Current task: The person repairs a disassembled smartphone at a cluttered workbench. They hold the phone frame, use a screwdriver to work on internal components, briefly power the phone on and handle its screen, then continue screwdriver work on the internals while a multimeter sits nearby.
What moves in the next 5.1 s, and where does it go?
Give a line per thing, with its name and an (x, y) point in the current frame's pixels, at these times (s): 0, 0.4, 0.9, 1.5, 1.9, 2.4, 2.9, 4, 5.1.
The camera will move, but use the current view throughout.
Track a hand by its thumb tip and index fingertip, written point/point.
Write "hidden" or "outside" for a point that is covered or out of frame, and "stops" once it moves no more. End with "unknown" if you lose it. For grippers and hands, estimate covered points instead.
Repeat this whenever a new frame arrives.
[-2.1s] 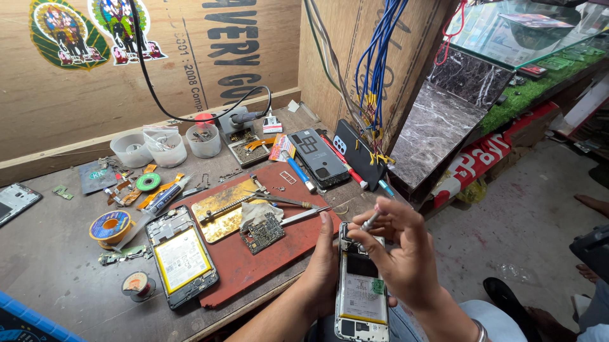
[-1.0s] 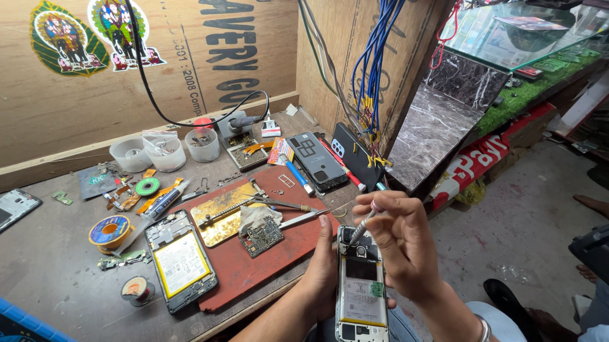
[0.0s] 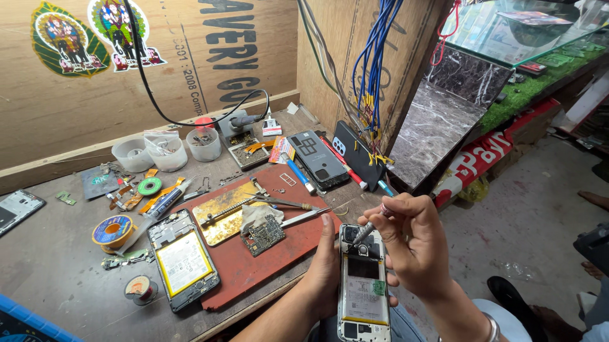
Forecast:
smartphone with back cover removed: (364, 284) (363, 282) (363, 281) (364, 281) (364, 282) (361, 284) (363, 289) (360, 291) (267, 235)
silver precision screwdriver with pink cap: (366, 230) (416, 191) (368, 189) (375, 184) (371, 185) (364, 186) (361, 199) (356, 186) (350, 189)
black smartphone on charging cable: (359, 155) (359, 155) (330, 158) (345, 163) stops
left hand: (319, 215)/(384, 234) (319, 217)/(374, 222) (322, 220)/(377, 245) (324, 217)/(371, 221) (324, 218)/(369, 217) (329, 226)/(364, 219) (349, 263)/(365, 238) (333, 235)/(365, 228) (215, 211)/(269, 192)
right hand: (377, 221)/(387, 202) (425, 188)/(442, 155) (374, 195)/(373, 177) (379, 183)/(378, 168) (375, 182)/(373, 168) (370, 184)/(367, 171) (366, 206)/(366, 190) (361, 185)/(358, 170) (351, 191)/(352, 174)

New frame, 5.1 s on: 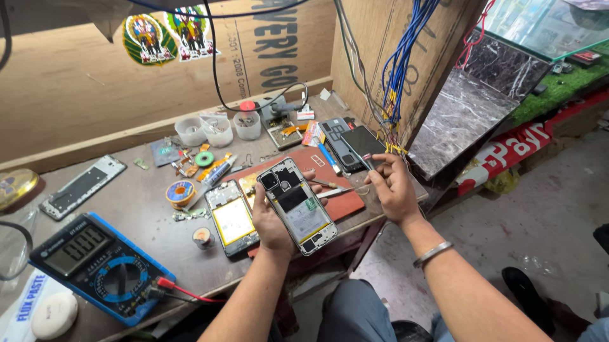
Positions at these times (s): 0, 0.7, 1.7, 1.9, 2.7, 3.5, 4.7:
smartphone with back cover removed: (297, 206) (310, 205) (328, 197) (329, 199) (329, 199) (327, 195) (290, 210)
silver precision screwdriver with pink cap: (372, 172) (347, 214) (359, 202) (360, 203) (359, 201) (366, 211) (318, 157)
left hand: (256, 183)/(301, 171) (297, 190)/(297, 174) (321, 195)/(307, 166) (322, 195)/(306, 166) (321, 195)/(305, 166) (318, 192)/(316, 169) (269, 201)/(299, 174)
right hand: (373, 174)/(376, 159) (326, 230)/(335, 198) (345, 206)/(348, 185) (345, 207)/(351, 183) (345, 205)/(345, 185) (345, 213)/(348, 201) (315, 167)/(310, 150)

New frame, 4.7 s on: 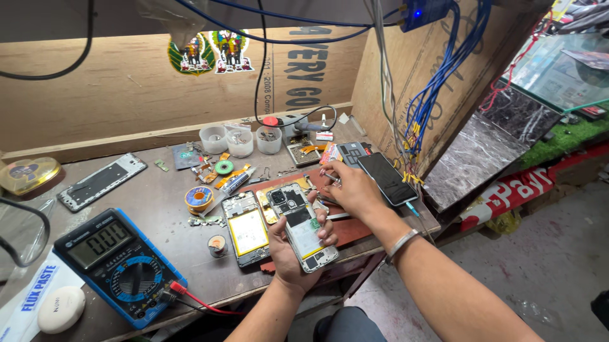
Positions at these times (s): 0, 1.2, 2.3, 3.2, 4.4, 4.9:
silver precision screwdriver with pink cap: (332, 178) (362, 239) (345, 246) (352, 223) stops
right hand: (328, 187)/(325, 170) (344, 255)/(362, 229) (334, 252)/(349, 240) (352, 225)/(372, 189) (350, 224)/(369, 190) (347, 225)/(368, 192)

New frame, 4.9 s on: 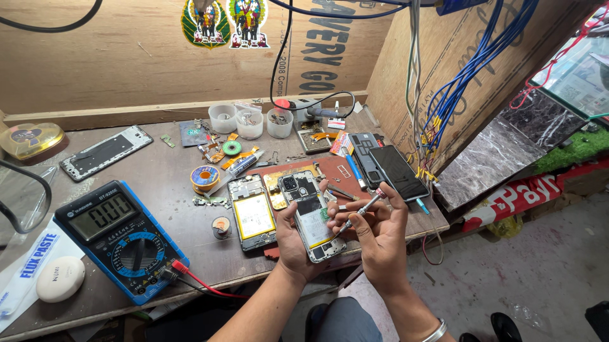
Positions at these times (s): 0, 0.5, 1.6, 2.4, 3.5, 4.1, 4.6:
silver precision screwdriver with pink cap: (358, 216) (360, 215) (355, 221) (355, 228) (354, 166) (333, 164) (335, 163)
right hand: (354, 216)/(379, 185) (357, 218)/(382, 185) (360, 222)/(374, 206) (359, 224)/(376, 211) (353, 170)/(368, 129) (332, 178)/(329, 150) (336, 173)/(332, 146)

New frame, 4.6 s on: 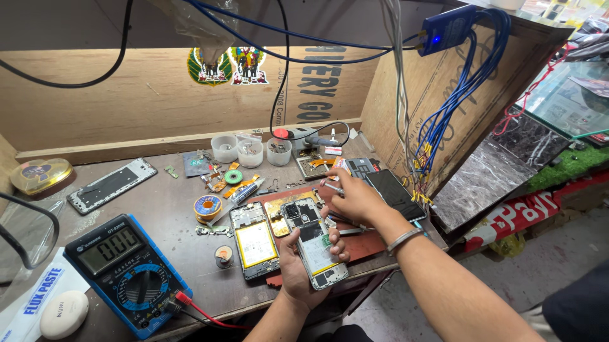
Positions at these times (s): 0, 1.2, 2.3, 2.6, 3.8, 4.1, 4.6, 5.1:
silver precision screwdriver with pink cap: (334, 188) (336, 271) (347, 240) (343, 243) (342, 243) (341, 244) (340, 255) (329, 262)
right hand: (335, 198)/(330, 172) (324, 284)/(344, 263) (348, 243)/(370, 202) (342, 247)/(365, 209) (338, 248)/(362, 211) (336, 251)/(362, 214) (327, 263)/(345, 247) (327, 259)/(345, 252)

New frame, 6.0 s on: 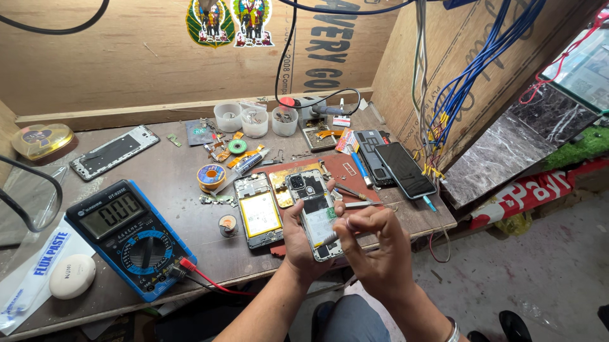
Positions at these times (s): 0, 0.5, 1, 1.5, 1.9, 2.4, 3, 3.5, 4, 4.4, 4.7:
silver precision screwdriver with pink cap: (335, 236) (335, 226) (377, 181) (340, 163) (349, 157) (366, 241) (354, 247) (353, 245) (378, 220) (368, 221) (367, 222)
right hand: (337, 229)/(356, 223) (334, 233)/(352, 211) (384, 180)/(378, 149) (338, 179)/(332, 156) (341, 167)/(350, 141) (345, 255)/(368, 231) (341, 258)/(360, 240) (341, 254)/(359, 240) (378, 230)/(382, 192) (368, 218)/(392, 189) (365, 219)/(388, 191)

